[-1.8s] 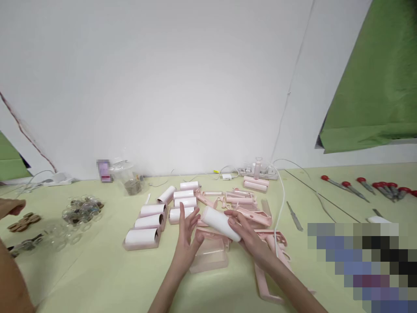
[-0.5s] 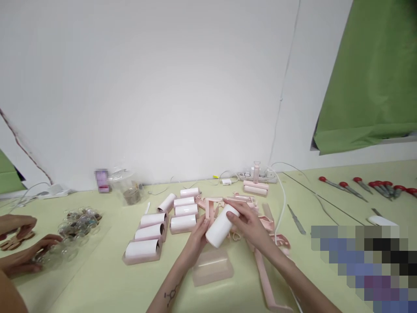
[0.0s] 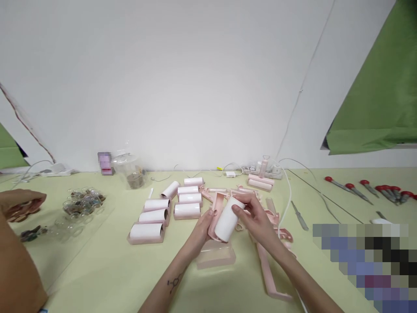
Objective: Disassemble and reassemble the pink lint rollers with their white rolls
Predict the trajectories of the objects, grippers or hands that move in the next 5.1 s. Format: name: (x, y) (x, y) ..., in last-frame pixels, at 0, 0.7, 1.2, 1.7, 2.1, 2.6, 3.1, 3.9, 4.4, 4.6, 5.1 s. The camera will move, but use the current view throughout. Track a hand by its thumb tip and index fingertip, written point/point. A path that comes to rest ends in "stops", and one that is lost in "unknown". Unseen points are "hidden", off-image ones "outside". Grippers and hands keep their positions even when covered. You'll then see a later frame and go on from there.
white lint roll: (229, 218) (227, 219) (225, 233) (226, 221) (233, 246) (239, 266) (224, 239) (227, 247) (221, 267) (228, 265) (228, 265)
pink roller frame: (216, 216) (218, 213) (221, 217) (230, 229) (257, 245) (273, 280) (256, 239) (234, 237) (219, 257) (228, 253) (227, 253)
translucent roller cover: (216, 255) (216, 255) (216, 255) (216, 255) (216, 255) (216, 255) (216, 255) (214, 258) (222, 273) (228, 271) (228, 271)
left hand: (215, 210)/(224, 209) (217, 211)/(223, 213) (219, 215)/(238, 235) (232, 234)/(225, 217) (233, 262)/(229, 235) (239, 293)/(230, 257) (228, 260)/(218, 239) (216, 272)/(206, 228) (223, 282)/(213, 238) (221, 274)/(218, 244) (221, 274)/(215, 239)
right hand: (236, 207)/(235, 203) (237, 211)/(238, 202) (237, 214)/(230, 204) (237, 216)/(235, 201) (256, 250)/(258, 238) (264, 273)/(284, 262) (254, 270)/(239, 215) (233, 235)/(230, 218) (220, 249)/(210, 236) (236, 217)/(231, 216) (227, 212)/(219, 208)

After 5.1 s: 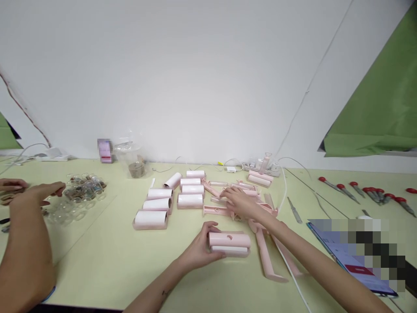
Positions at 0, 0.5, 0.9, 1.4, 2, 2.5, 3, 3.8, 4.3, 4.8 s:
white lint roll: (229, 250) (229, 249) (229, 249) (229, 250) (229, 251) (227, 258) (226, 260) (227, 265) (225, 262) (229, 267)
pink roller frame: (229, 239) (230, 239) (225, 239) (227, 240) (229, 241) (229, 249) (224, 250) (223, 256) (224, 253) (225, 256)
translucent roller cover: (229, 255) (229, 254) (229, 253) (230, 254) (230, 256) (228, 264) (229, 265) (230, 269) (230, 266) (231, 272)
translucent pink handle tube: (220, 201) (227, 197) (240, 224) (237, 228) (235, 227) (232, 234) (238, 238) (241, 242) (234, 228) (238, 245)
left hand: (223, 256)/(218, 226) (224, 257)/(218, 229) (223, 256)/(218, 230) (224, 256)/(218, 227) (224, 259)/(218, 221) (221, 262)/(217, 216) (223, 268)/(207, 225) (226, 274)/(207, 237) (226, 267)/(208, 229) (224, 284)/(201, 220)
right hand: (229, 203)/(221, 199) (236, 205)/(229, 198) (235, 232)/(235, 227) (240, 237)/(237, 231) (242, 241)/(235, 234) (239, 250)/(226, 244) (236, 253)/(235, 244) (230, 245)/(236, 242) (219, 224)/(221, 235) (230, 244)/(224, 233)

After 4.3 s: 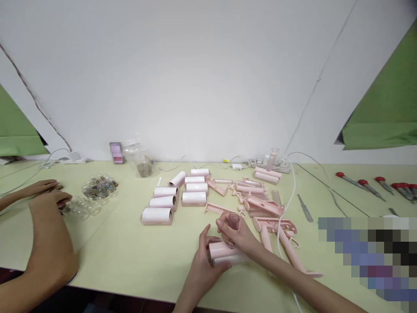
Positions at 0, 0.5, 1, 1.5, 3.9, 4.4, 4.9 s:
white lint roll: (227, 258) (229, 262) (243, 265) (240, 264) (230, 170) stops
pink roller frame: (225, 250) (226, 252) (248, 256) (244, 255) (230, 166) stops
translucent roller cover: (231, 263) (231, 267) (241, 271) (240, 269) (230, 173) stops
translucent pink handle tube: (233, 225) (236, 241) (239, 240) (237, 235) (233, 156) stops
pink ring cap: (242, 214) (242, 214) (241, 210) (243, 225) (235, 147) stops
white lint roll: (194, 197) (194, 197) (194, 197) (194, 197) (194, 197) (194, 197) (187, 203)
translucent roller cover: (194, 204) (194, 204) (194, 204) (194, 204) (194, 204) (194, 204) (187, 210)
left hand: (227, 263)/(210, 226) (224, 279)/(203, 217) (257, 236)/(244, 243) (252, 238)/(250, 237) unknown
right hand: (218, 221)/(221, 231) (228, 240)/(223, 230) (241, 211)/(238, 215) (240, 230)/(239, 232) (229, 147)/(229, 144) (200, 192)/(198, 188) (189, 209)/(182, 197)

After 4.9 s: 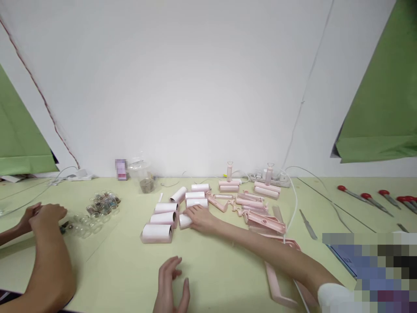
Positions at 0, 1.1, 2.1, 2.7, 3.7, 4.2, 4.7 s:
white lint roll: (187, 220) (258, 225) (249, 226) (246, 247) (234, 229) (231, 228) (221, 222)
translucent roller cover: (188, 227) (233, 214) (197, 240) stops
pink roller frame: (220, 226) (220, 226) (220, 226) (220, 226) hidden hidden (230, 232)
left hand: (184, 273)/(180, 257) (231, 207)/(222, 195) (233, 211)/(233, 205) (226, 217)/(234, 214) (222, 226)/(215, 211) (220, 222)/(216, 210) (209, 211)/(218, 210)
right hand: (189, 226)/(183, 214) (254, 210)/(247, 212) (239, 205)/(236, 212) (233, 225)/(231, 240) (240, 216)/(235, 213) (242, 217)/(234, 211) (220, 242)/(220, 215)

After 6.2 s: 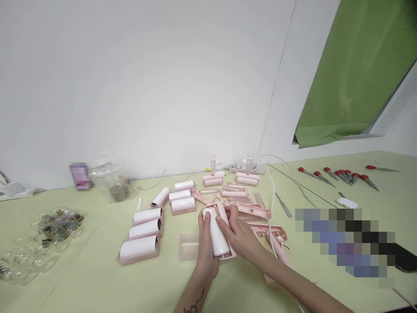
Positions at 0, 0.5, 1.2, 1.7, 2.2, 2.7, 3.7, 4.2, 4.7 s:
white lint roll: (217, 232) (218, 245) (220, 261) (216, 254) (235, 228) (219, 252) (221, 258) stops
translucent roller cover: (189, 247) (189, 247) (189, 247) (189, 247) (200, 251) (224, 260) (221, 263) stops
pink roller frame: (225, 226) (229, 247) (233, 254) (226, 248) (244, 223) (217, 239) (221, 246) (219, 246) (216, 246)
translucent pink handle tube: (208, 192) (208, 192) (208, 192) (208, 192) (208, 192) (208, 192) (208, 191) (222, 230) (222, 231)
left hand: (208, 213)/(210, 207) (233, 256)/(223, 223) (229, 278)/(230, 252) (226, 269)/(225, 250) (191, 263)/(185, 226) (214, 266)/(208, 240) (209, 266)/(205, 238) stops
right hand: (220, 216)/(222, 212) (236, 241)/(229, 233) (238, 262)/(231, 257) (233, 248)/(229, 243) (235, 205)/(230, 196) (207, 242)/(206, 236) (201, 191)/(201, 187) (222, 230)/(219, 226) (219, 238)/(219, 235)

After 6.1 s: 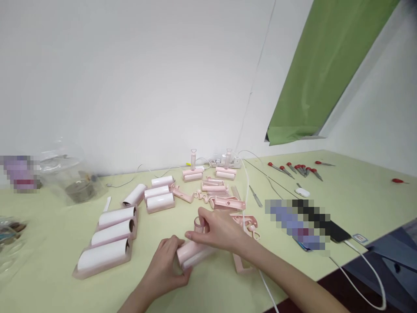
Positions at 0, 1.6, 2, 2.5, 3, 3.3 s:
white lint roll: (199, 257) (203, 257) (202, 259) (205, 260) (205, 256) (208, 261)
translucent roller cover: (201, 262) (203, 262) (203, 264) (205, 266) (205, 261) (208, 267)
pink roller frame: (194, 249) (209, 246) (207, 247) (207, 250) (206, 247) (208, 250)
translucent pink handle tube: (199, 226) (200, 225) (199, 228) (200, 236) (199, 231) (208, 236)
pink ring cap: (199, 197) (201, 208) (201, 216) (200, 218) (198, 217) (202, 216)
left hand: (185, 267)/(187, 250) (214, 224)/(205, 232) (212, 228)/(208, 228) (210, 229)/(208, 236) (203, 222)/(207, 230) (186, 214)/(201, 216)
right hand: (190, 236)/(204, 229) (199, 208)/(198, 215) (200, 219)/(201, 226) (196, 227)/(175, 225) (193, 231)/(187, 224) (206, 233)/(200, 215)

